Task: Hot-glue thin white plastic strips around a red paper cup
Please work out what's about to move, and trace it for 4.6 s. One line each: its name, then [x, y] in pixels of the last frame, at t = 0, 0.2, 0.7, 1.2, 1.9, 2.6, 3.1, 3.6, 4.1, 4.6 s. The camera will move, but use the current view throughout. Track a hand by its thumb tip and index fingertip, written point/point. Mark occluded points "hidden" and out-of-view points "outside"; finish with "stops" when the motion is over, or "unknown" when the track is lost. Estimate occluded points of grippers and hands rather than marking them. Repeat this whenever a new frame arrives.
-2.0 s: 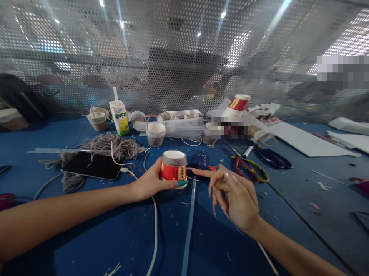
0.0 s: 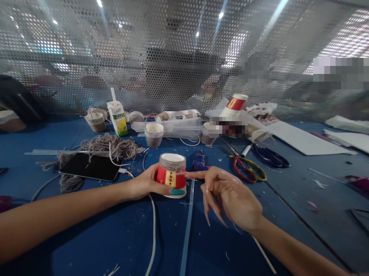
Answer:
red paper cup with gray yarn wrapping: [172, 175] [173, 174] [173, 174] [167, 161] [153, 150] [160, 154] [164, 156] [151, 148] [148, 139] hidden
gray yarn strand: hidden hidden hidden hidden hidden hidden [143, 127] [152, 103] [181, 102] [207, 73]
left hand: [175, 194]/[182, 171] [175, 190]/[183, 171] [175, 191]/[183, 170] [172, 167]/[172, 160] [160, 153]/[155, 145] unknown
right hand: [227, 171]/[214, 189] [226, 164]/[216, 183] [221, 171]/[210, 187] [205, 182]/[205, 191] [194, 144]/[190, 148] [139, 146]/[136, 151] [159, 119]/[154, 120] [183, 83]/[177, 83] [192, 99]/[185, 104] [249, 28]/[248, 60]

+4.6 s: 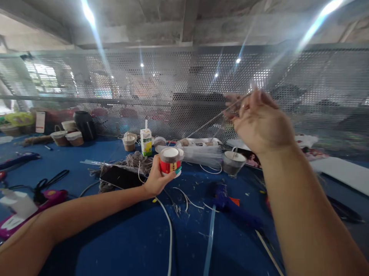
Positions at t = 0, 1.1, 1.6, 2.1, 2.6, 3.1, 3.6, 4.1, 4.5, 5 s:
red paper cup with gray yarn wrapping: hidden [172, 168] [174, 169] [173, 167] [177, 169] [180, 177] [183, 180] stops
blue hot glue gun: [227, 203] [227, 203] [227, 203] [227, 203] [220, 197] [227, 186] [236, 194] [220, 207] stops
gray yarn strand: [216, 117] [204, 130] [199, 146] [198, 150] hidden hidden hidden hidden hidden hidden
right hand: [242, 94]/[244, 111] [202, 126]/[205, 140] [199, 135]/[198, 140] [196, 150]/[200, 153] [237, 211]/[228, 197] [220, 188]/[226, 189] [218, 192]/[219, 197] [212, 206]/[219, 215] [215, 210]/[222, 216] [216, 210]/[226, 217]

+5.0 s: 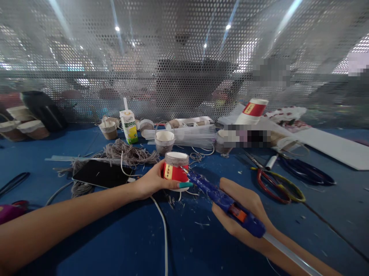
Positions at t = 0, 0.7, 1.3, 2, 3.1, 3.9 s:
red paper cup with gray yarn wrapping: [176, 170] [176, 169] [166, 158] [165, 159] [168, 161] [171, 162]
blue hot glue gun: [227, 204] [228, 202] [236, 184] [236, 194] stops
gray yarn strand: hidden hidden hidden [188, 157] [198, 154] [196, 149]
left hand: [183, 186]/[180, 166] [182, 185]/[179, 164] [174, 165]/[166, 154] [174, 163]/[168, 153] [175, 167]/[163, 146] [176, 170]/[165, 148]
right hand: [215, 199]/[228, 207] [217, 196]/[230, 207] [226, 196]/[239, 182] [190, 154]/[193, 153] [196, 128]/[207, 139] [195, 138]/[196, 120]

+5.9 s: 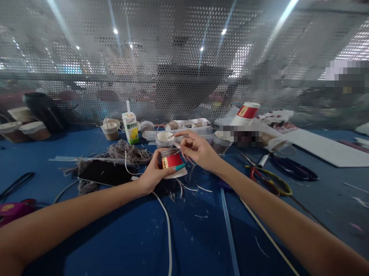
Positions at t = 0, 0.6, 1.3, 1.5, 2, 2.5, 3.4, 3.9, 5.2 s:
gray yarn strand: [186, 158] [188, 169] stops
right hand: [176, 146]/[173, 137] [176, 148]/[170, 142] [176, 150]/[171, 143] [176, 153]/[171, 142] [177, 155]/[172, 142] [176, 156]/[172, 142] [175, 158]/[171, 143] [176, 157]/[171, 143] [177, 153]/[171, 142]

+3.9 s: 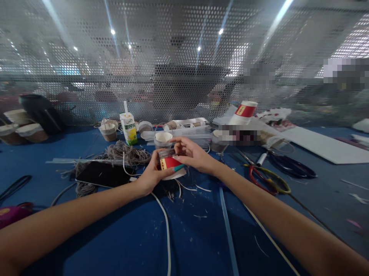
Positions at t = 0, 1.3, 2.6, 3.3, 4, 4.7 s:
red paper cup with gray yarn wrapping: [170, 163] [170, 163] [172, 160] [170, 160] [178, 168] [175, 168]
blue hot glue gun: [223, 183] [223, 183] [227, 177] [227, 164] [225, 180] [218, 198]
gray yarn strand: [189, 170] [189, 169] [191, 172] [192, 166] [194, 169] [198, 165]
left hand: [176, 168]/[167, 151] [177, 169]/[167, 151] [175, 168]/[168, 153] [175, 166]/[174, 159] [179, 180]/[180, 165] [185, 181]/[176, 162]
right hand: [174, 157]/[168, 143] [175, 153]/[169, 142] [224, 180]/[227, 171] [225, 170]/[230, 170] [215, 182]/[213, 184] [209, 195]/[210, 193]

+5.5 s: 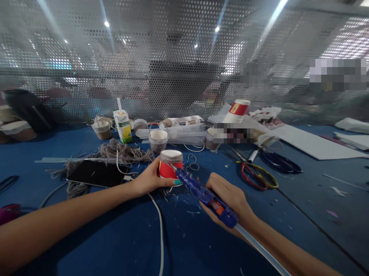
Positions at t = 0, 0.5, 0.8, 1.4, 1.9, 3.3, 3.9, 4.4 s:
blue hot glue gun: [206, 197] [208, 198] [208, 198] [210, 200] [212, 200] [214, 200] stops
left hand: [179, 183]/[174, 161] [179, 183]/[174, 163] [178, 184]/[174, 163] [176, 184]/[175, 162] [174, 184]/[175, 162] [173, 185]/[175, 164] stops
right hand: [205, 188]/[210, 198] [206, 188]/[211, 198] [206, 187]/[213, 199] [207, 191]/[216, 201] [207, 190]/[216, 201] [209, 189]/[220, 201] stops

